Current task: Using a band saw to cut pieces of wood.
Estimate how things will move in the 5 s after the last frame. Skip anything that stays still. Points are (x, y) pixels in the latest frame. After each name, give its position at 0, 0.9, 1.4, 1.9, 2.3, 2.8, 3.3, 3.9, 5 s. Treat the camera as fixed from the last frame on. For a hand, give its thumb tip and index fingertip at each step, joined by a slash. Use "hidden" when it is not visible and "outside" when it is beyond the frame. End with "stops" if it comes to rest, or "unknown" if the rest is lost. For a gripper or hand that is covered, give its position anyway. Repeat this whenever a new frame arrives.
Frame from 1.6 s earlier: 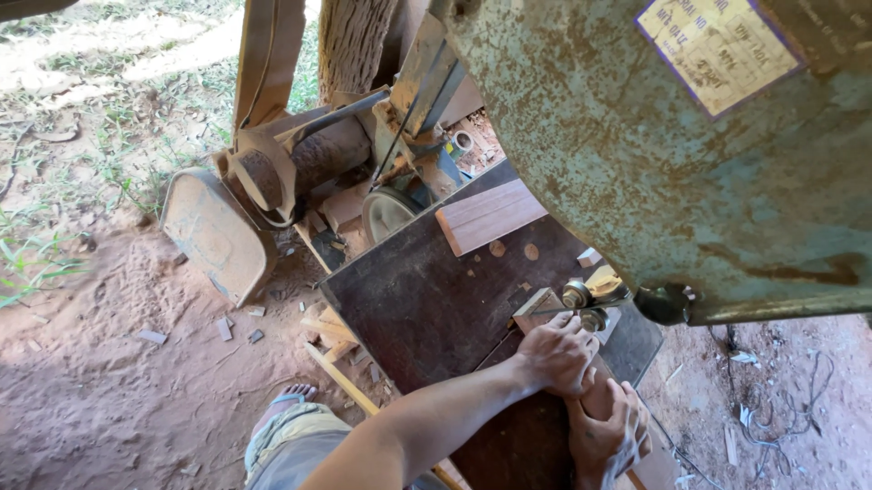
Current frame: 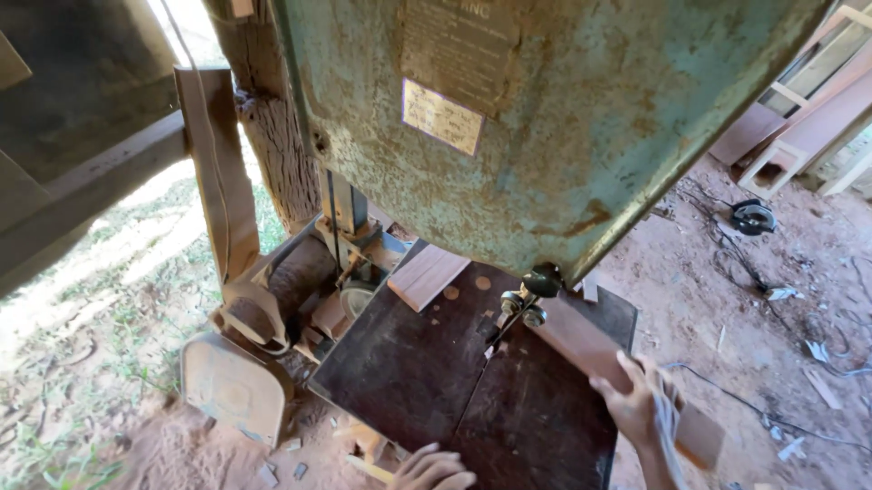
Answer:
brown wooden plank: (616, 373) (615, 406) (581, 442) (587, 471) (560, 482) (572, 445) (574, 430) (576, 428) (579, 419)
right hand: (594, 384)/(621, 360) (584, 410)/(612, 384) (588, 473)/(605, 432) outside outside/(593, 489) (547, 458)/(580, 407) (559, 444)/(580, 402) (558, 446)/(583, 400) (560, 441)/(585, 394)

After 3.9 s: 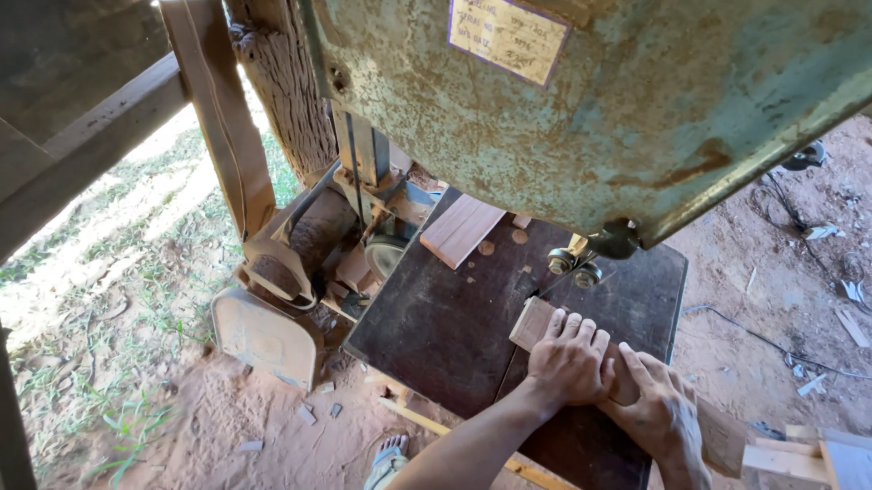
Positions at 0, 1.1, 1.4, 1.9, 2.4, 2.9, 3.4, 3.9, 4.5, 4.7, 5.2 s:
brown wooden plank: (623, 381) (626, 372) (623, 370) (623, 364) (624, 362) (623, 359) (621, 360) (623, 355) stops
left hand: (609, 358)/(596, 338) (611, 352)/(597, 334) (610, 349)/(597, 333) (607, 341)/(595, 324) (607, 338)/(593, 322) (607, 335)/(592, 318) (608, 335)/(593, 318) (607, 332)/(594, 315) stops
right hand: (598, 396)/(627, 350) (600, 391)/(628, 344) (596, 389)/(628, 341) (599, 381)/(628, 336) (601, 380)/(629, 335) (599, 376)/(625, 329) (603, 374)/(625, 328) stops

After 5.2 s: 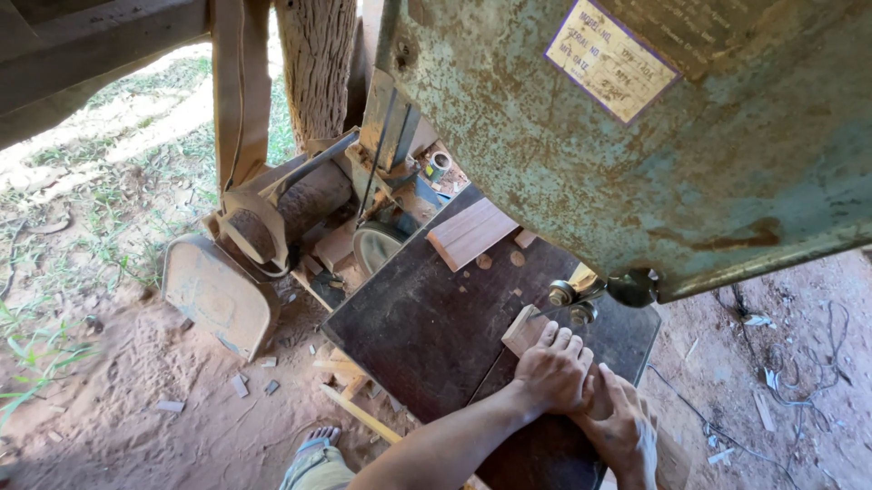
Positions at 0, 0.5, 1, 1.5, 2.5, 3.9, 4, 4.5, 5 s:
brown wooden plank: (597, 397) (598, 392) (598, 390) (598, 386) (601, 385) (600, 381) (600, 383) (600, 381) (598, 421)
left hand: (592, 369)/(580, 352) (592, 369)/(581, 350) (591, 366)/(582, 346) (592, 364)/(581, 342) (594, 360)/(584, 341) (595, 356)/(585, 342) (596, 356)/(586, 342) (594, 356)/(585, 341) (597, 391)/(591, 379)
right hand: (568, 409)/(603, 368) (568, 407)/(605, 368) (571, 405)/(606, 367) (570, 403)/(605, 363) (571, 398)/(607, 360) (572, 395)/(609, 358) (573, 396)/(609, 358) (569, 393)/(609, 355) (564, 422)/(600, 395)

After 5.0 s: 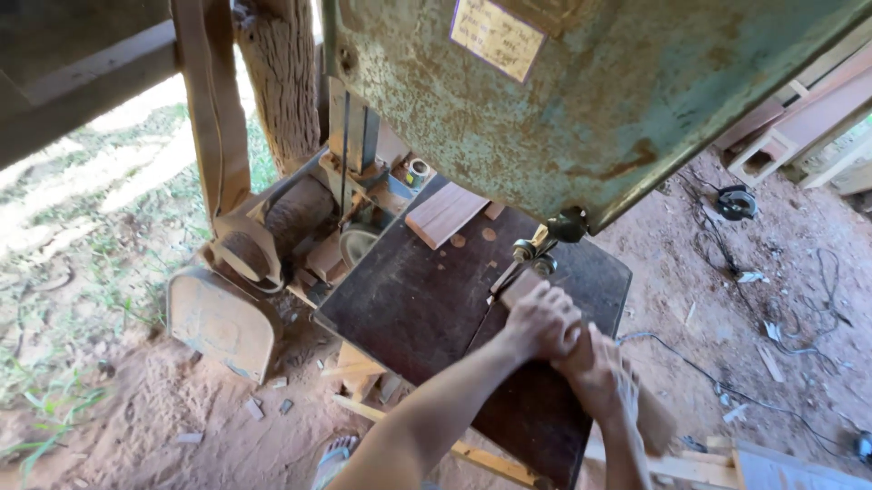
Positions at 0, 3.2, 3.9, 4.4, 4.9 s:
brown wooden plank: (583, 357) (406, 261) stops
pinkish wooden plank: (446, 214) (415, 313) (557, 414) (564, 397) (572, 383)
left hand: (577, 329)/(570, 320) (436, 432)/(433, 409) (426, 348)/(409, 323) (553, 363)/(540, 343) (559, 360)/(546, 322)
right hand: (555, 367)/(584, 338) (417, 395)/(446, 325) (547, 444)/(569, 385) (536, 414)/(573, 371) (555, 380)/(570, 354)

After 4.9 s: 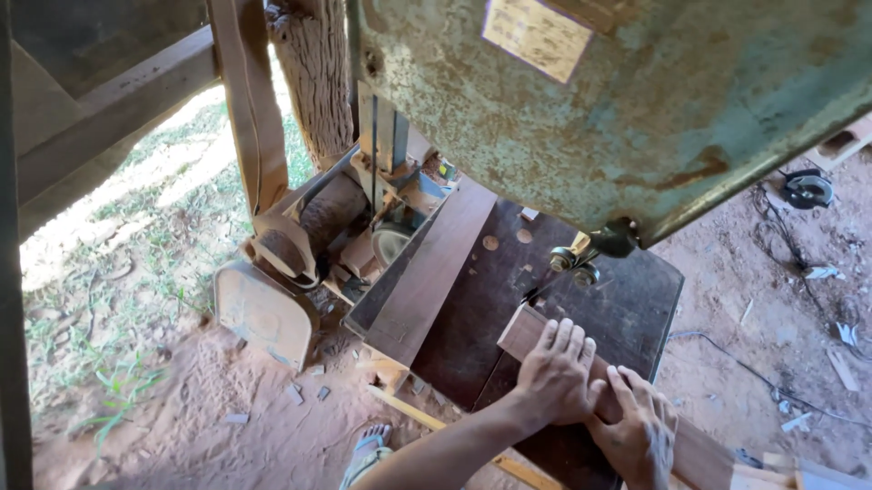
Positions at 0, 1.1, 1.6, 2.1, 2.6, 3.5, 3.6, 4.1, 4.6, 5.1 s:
pinkish wooden plank: (613, 397) (614, 380) (613, 376) (613, 373) (611, 372) (614, 367) stops
left hand: (601, 377)/(586, 334) (601, 357)/(588, 334) (600, 353)/(587, 331) (600, 351)/(588, 330) (601, 347)/(588, 328) (602, 345)/(588, 325) (602, 344)/(588, 324) stops
right hand: (595, 396)/(612, 369) (588, 390)/(612, 357) (587, 390)/(612, 354) (590, 389)/(613, 352) (592, 386)/(615, 352) (594, 382)/(617, 348) (594, 382)/(617, 348) (593, 382)/(615, 345) stops

